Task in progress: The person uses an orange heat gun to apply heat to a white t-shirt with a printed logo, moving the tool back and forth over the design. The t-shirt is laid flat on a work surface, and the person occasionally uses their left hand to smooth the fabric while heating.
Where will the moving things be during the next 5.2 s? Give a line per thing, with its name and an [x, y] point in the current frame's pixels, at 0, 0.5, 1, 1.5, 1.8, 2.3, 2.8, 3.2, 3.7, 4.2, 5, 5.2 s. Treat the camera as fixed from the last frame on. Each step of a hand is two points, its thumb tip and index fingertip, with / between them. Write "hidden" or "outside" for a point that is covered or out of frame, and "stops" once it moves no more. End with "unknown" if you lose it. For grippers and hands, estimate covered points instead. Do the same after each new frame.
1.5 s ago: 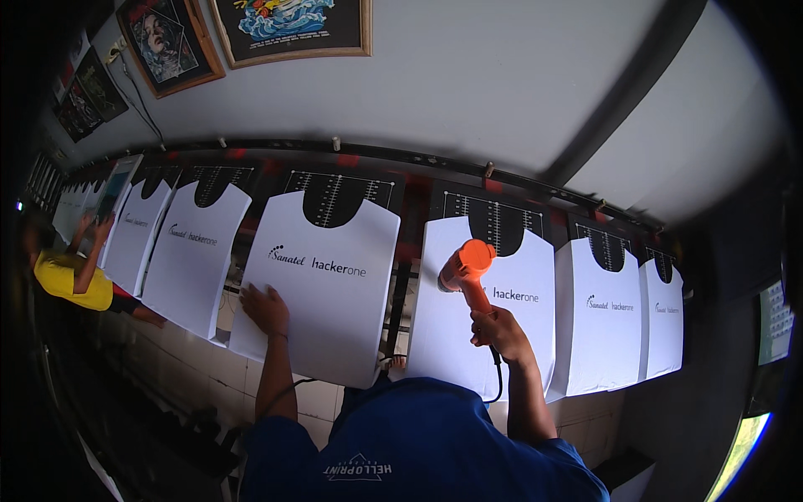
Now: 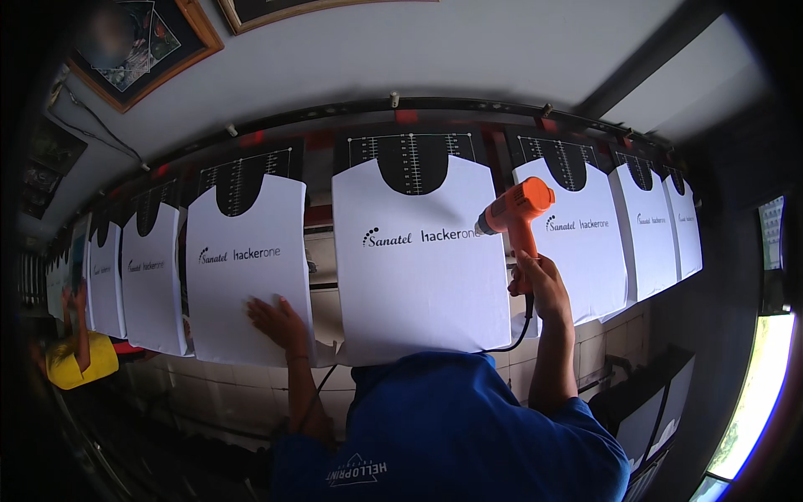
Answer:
orange heat gun: [517, 215] [514, 222] [515, 220] [505, 221] [507, 220] [492, 222] [489, 220] [481, 221] [474, 214] [469, 219] [451, 221] [446, 223]
left hand: [282, 299]/[254, 299] [247, 304]/[227, 311] [249, 304]/[229, 310] unknown
right hand: [523, 252]/[514, 261] [520, 261]/[512, 265] [519, 262]/[515, 271] [515, 265]/[510, 270] [511, 266]/[508, 271] [503, 268]/[497, 267] [498, 267]/[492, 266] [493, 267]/[487, 265] [482, 263]/[478, 262] [479, 268]/[477, 271] [468, 268]/[466, 271] [465, 268]/[463, 271]

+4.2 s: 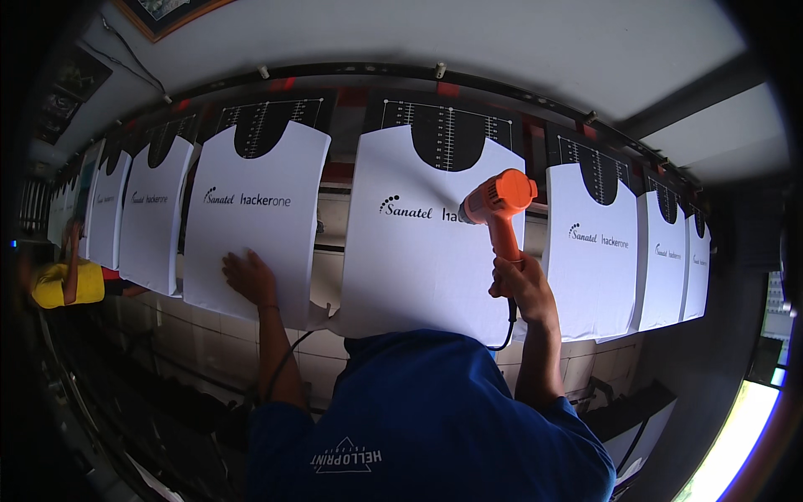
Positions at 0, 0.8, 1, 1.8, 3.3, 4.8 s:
orange heat gun: [498, 206] [480, 204] [474, 205] [463, 197] [444, 197] [414, 195]
right hand: [500, 260]/[496, 262] [488, 257]/[484, 260] [484, 257]/[481, 259] [470, 249]/[466, 255] [446, 250]/[445, 255] [418, 250]/[419, 252]

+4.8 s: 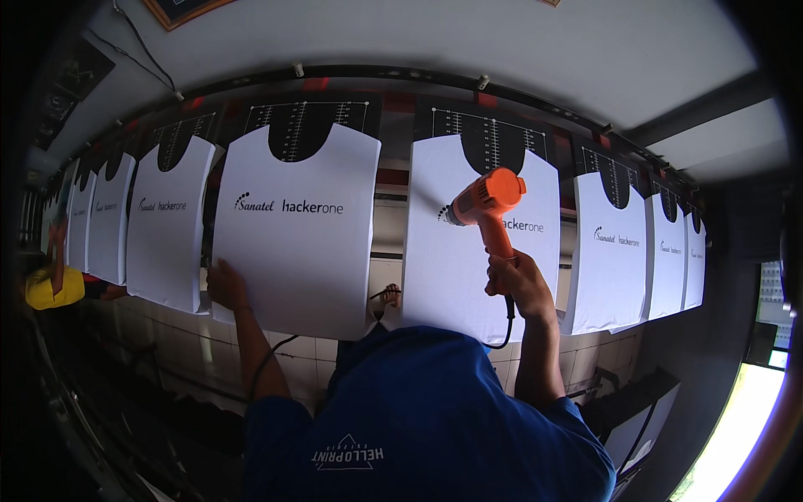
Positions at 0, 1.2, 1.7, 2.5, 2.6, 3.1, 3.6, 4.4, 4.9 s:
orange heat gun: [487, 206] [471, 204] [475, 199] [489, 194] [490, 195] [481, 196] [470, 203] [446, 238] [310, 183]
left hand: [220, 259]/[214, 269] [221, 259]/[215, 269] [221, 259]/[216, 269] [220, 260]/[215, 269] [221, 259]/[215, 268] [228, 258]/[208, 264] [257, 250]/[233, 250] [257, 280]/[248, 265] [176, 255]/[166, 250]
right hand: [495, 257]/[489, 258] [482, 256]/[477, 254] [484, 251]/[480, 252] [492, 242]/[489, 249] [491, 242]/[489, 249] [487, 245]/[483, 249] [479, 255]/[475, 259] [448, 290]/[441, 286] [306, 227]/[314, 236]

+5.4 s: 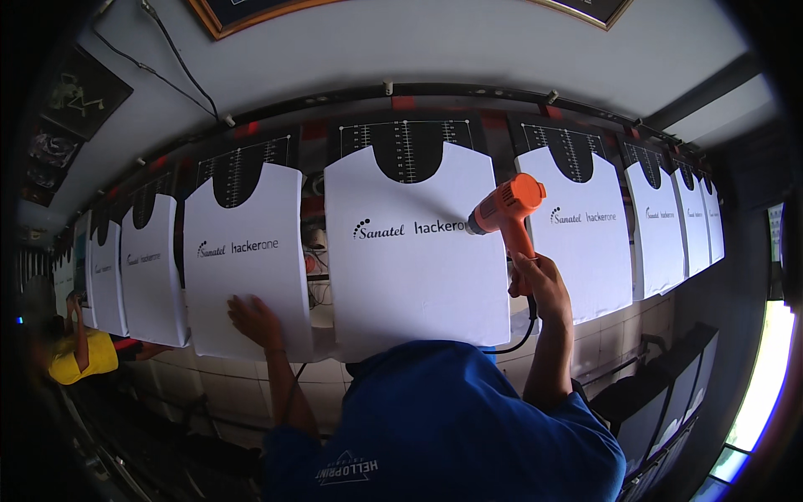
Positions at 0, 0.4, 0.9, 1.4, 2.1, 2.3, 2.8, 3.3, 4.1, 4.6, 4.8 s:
orange heat gun: [508, 212] [510, 209] [511, 212] [506, 211] [496, 210] [497, 209] [484, 212] [484, 211] [466, 210] stops
right hand: [516, 253]/[510, 262] [517, 253]/[510, 262] [519, 259]/[515, 266] [514, 260]/[511, 267] [504, 259]/[500, 265] [502, 258]/[500, 265] [495, 259]/[493, 265] [493, 260]/[491, 267] [483, 257]/[479, 257] stops

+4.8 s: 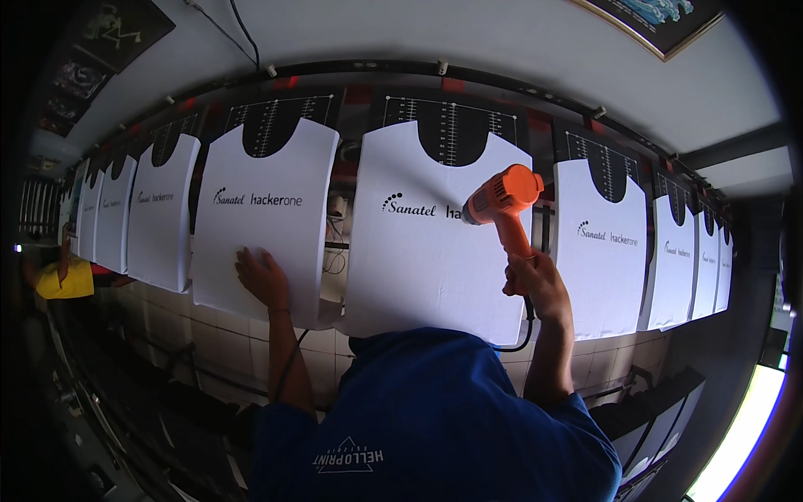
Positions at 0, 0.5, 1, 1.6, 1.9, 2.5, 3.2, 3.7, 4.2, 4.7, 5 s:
orange heat gun: [504, 202] [494, 200] [487, 200] [475, 196] [477, 191] [462, 193] [457, 197] [448, 198] [445, 197] stops
right hand: [512, 256]/[506, 257] [503, 254]/[498, 256] [501, 251]/[495, 252] [491, 246]/[488, 252] [489, 244]/[487, 251] [467, 244]/[464, 254] [454, 244]/[454, 255] [450, 246]/[450, 250] [449, 246]/[447, 248] [438, 247]/[439, 252] [439, 249]/[439, 255]

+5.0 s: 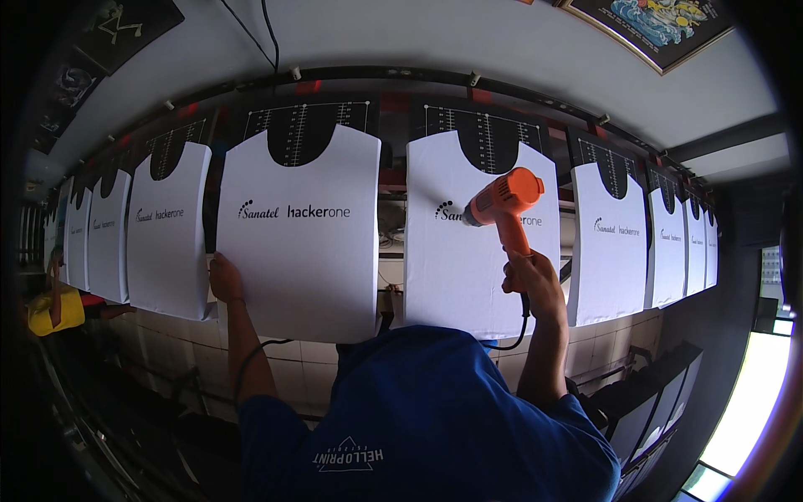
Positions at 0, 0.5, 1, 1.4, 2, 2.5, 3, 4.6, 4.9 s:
orange heat gun: [504, 205] [489, 205] [487, 201] [483, 200] [474, 198] [475, 198] [471, 198] [481, 189] [482, 189]
right hand: [511, 252]/[504, 258] [502, 252]/[495, 256] [495, 252]/[489, 255] [491, 249]/[487, 255] [488, 247]/[485, 252] [487, 249]/[484, 253] [480, 251]/[477, 251] [489, 235]/[488, 246] [490, 236]/[488, 244]

